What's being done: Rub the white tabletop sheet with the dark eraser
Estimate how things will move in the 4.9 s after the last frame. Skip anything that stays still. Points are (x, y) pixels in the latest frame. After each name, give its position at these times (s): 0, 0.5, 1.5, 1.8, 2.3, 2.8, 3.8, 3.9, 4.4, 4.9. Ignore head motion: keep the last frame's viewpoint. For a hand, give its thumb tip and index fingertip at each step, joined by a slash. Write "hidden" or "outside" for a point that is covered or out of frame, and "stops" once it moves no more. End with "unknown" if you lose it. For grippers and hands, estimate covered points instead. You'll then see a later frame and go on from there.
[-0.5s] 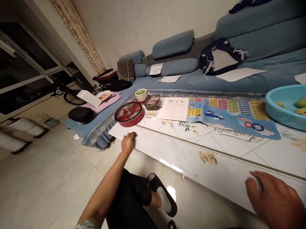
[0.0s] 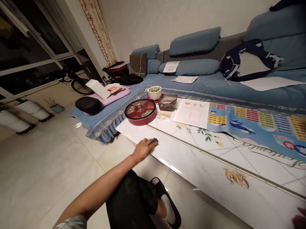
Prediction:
dark eraser: (155, 141) (122, 123) (216, 177) (235, 177) (251, 191) (258, 204) (223, 146) (235, 154) (269, 173) (279, 194)
small pile of pale shell scraps: (237, 178) (237, 178) (237, 178) (237, 178) (271, 184) outside outside outside outside outside
left hand: (154, 147)/(158, 144) (124, 124)/(124, 124) (214, 179)/(220, 181) (237, 182)/(243, 183) (256, 196)/(258, 193) (260, 203)/(264, 201) (223, 150)/(225, 144) (233, 156)/(237, 152) (266, 173)/(277, 178) (274, 194)/(287, 206)

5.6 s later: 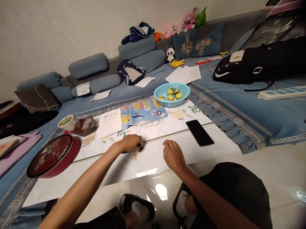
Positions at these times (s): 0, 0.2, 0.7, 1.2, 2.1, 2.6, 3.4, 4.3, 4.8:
dark eraser: (140, 146) (141, 142) (143, 149) (126, 150) (128, 169) (140, 162) (125, 150) (144, 146) (149, 152)
small pile of pale shell scraps: (135, 155) (131, 156) (131, 156) (131, 156) (131, 156) (131, 156) (137, 149) (147, 152) (152, 151)
left hand: (138, 148)/(141, 150) (140, 144)/(142, 144) (142, 150)/(144, 151) (127, 149)/(130, 149) (128, 166)/(130, 164) (139, 161)/(142, 159) (126, 144)/(126, 142) (147, 142)/(150, 142) (145, 146)/(147, 144)

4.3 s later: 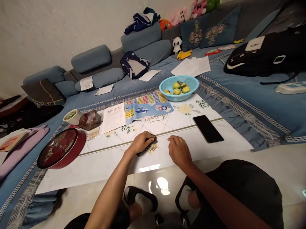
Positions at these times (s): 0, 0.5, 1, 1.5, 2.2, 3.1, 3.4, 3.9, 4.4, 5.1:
dark eraser: (149, 142) (153, 147) (154, 149) (163, 155) (149, 138) (129, 149) (124, 138) (135, 139) (145, 138) (126, 139)
small pile of pale shell scraps: (153, 148) (157, 147) (159, 147) (158, 146) hidden (137, 137) (137, 137) (140, 141) (146, 147) (146, 149)
left hand: (152, 138)/(155, 138) (150, 141)/(152, 139) (150, 145)/(151, 142) (162, 154)/(162, 153) (148, 138)/(147, 138) (127, 151)/(128, 149) (125, 139)/(127, 135) (136, 138)/(139, 135) (145, 138)/(151, 136) (132, 137)/(136, 136)

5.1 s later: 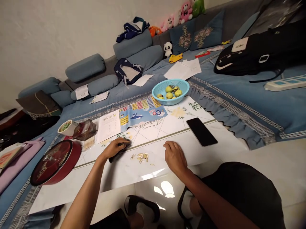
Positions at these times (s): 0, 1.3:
dark eraser: (121, 148) (162, 133)
left hand: (127, 145)/(131, 143) (163, 133)/(166, 126)
right hand: (168, 148)/(163, 147) (174, 145)/(172, 140)

